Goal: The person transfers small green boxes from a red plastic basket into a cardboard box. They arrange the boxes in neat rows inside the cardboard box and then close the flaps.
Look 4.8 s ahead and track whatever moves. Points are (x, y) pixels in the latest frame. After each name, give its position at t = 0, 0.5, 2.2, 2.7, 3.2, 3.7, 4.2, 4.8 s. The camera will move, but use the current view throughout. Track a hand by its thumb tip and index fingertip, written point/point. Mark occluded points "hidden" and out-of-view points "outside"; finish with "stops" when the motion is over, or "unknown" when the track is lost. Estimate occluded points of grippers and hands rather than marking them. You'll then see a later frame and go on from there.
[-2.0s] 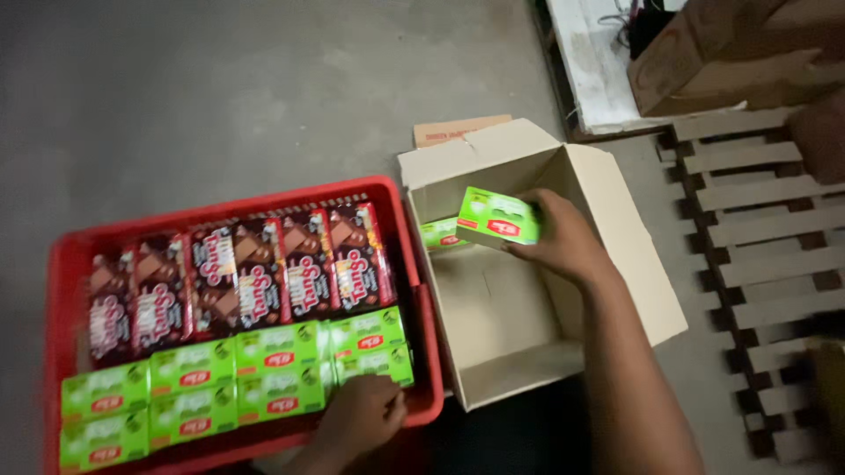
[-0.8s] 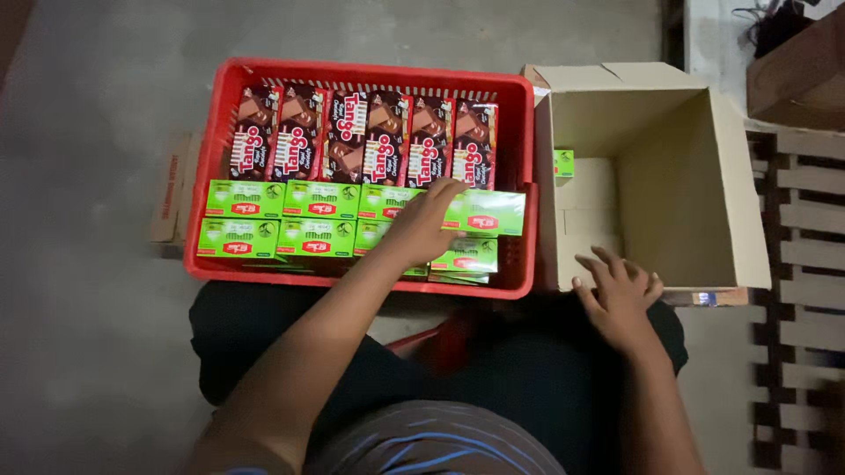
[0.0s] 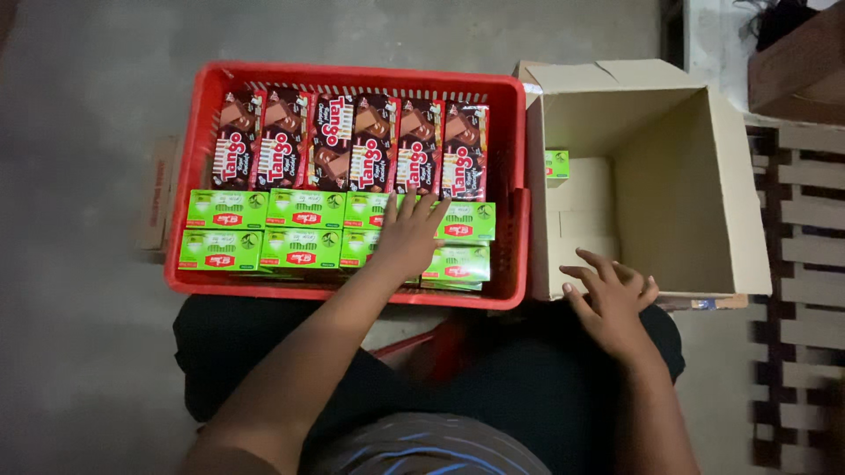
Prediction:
small green tea box: (556, 165) (556, 165) (545, 166) (556, 156) (610, 190) (481, 269) (459, 249) (457, 247)
right hand: (566, 288)/(563, 271) (566, 286)/(563, 274) (557, 179)/(561, 155) (568, 179)/(586, 142) (622, 227)/(672, 175) (506, 305)/(518, 246) (468, 281)/(488, 261) (430, 239)/(438, 201)

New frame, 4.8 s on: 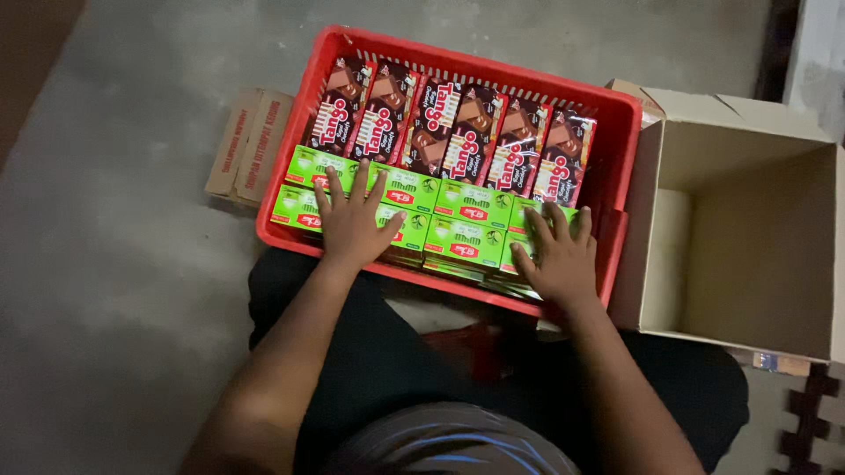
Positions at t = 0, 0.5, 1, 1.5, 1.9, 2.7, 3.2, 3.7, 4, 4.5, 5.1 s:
white cardboard box with flaps: (733, 231) (733, 231) (722, 241) (797, 268) (757, 243) (756, 240) (758, 249) (757, 252) (760, 252) (772, 262) (771, 249)
left hand: (403, 215)/(382, 174) (464, 241)/(467, 232) (637, 330)/(663, 307) (626, 303)/(647, 283) (653, 222)/(670, 197) (693, 181)/(673, 183) (722, 267)/(700, 204) (710, 270)/(698, 213) (733, 276)/(734, 215) (711, 241)/(640, 209) (735, 302)/(739, 250)
right hand: (514, 248)/(528, 212) (645, 301)/(649, 288) (755, 372)/(704, 362) (832, 399)/outside (700, 312)/(725, 282) (685, 313)/(710, 278) (815, 360)/outside (753, 330)/(770, 331) (785, 319)/(800, 327) (839, 334)/outside (758, 314)/(801, 297)

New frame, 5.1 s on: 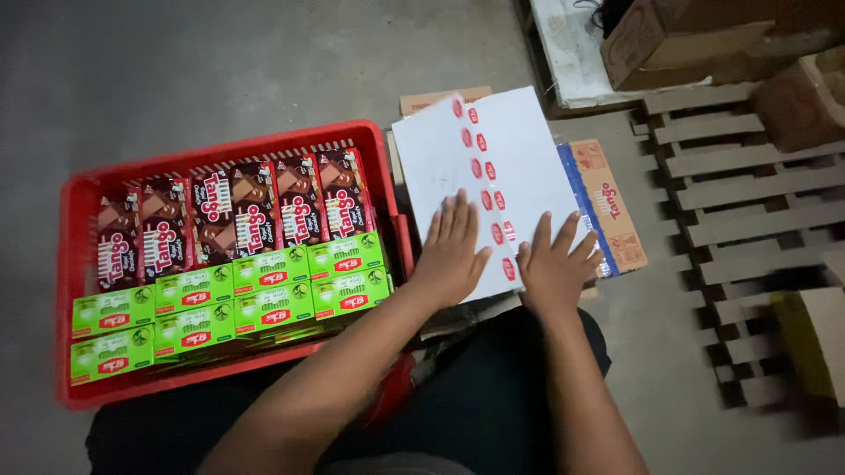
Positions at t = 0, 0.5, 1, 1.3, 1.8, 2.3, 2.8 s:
white cardboard box with flaps: (491, 195) (488, 195) (473, 209) stops
left hand: (488, 250)/(474, 207) (481, 257)/(475, 219) (398, 290)/(404, 256) (243, 317)/(229, 289) (233, 325)/(215, 296) (156, 327)/(126, 307) (176, 328)/(146, 302)
right hand: (525, 247)/(549, 218) (493, 254)/(506, 219) (490, 255)/(499, 228) (340, 301)/(333, 258) (322, 297)/(327, 257) (338, 298)/(332, 264) (343, 311)/(345, 274)

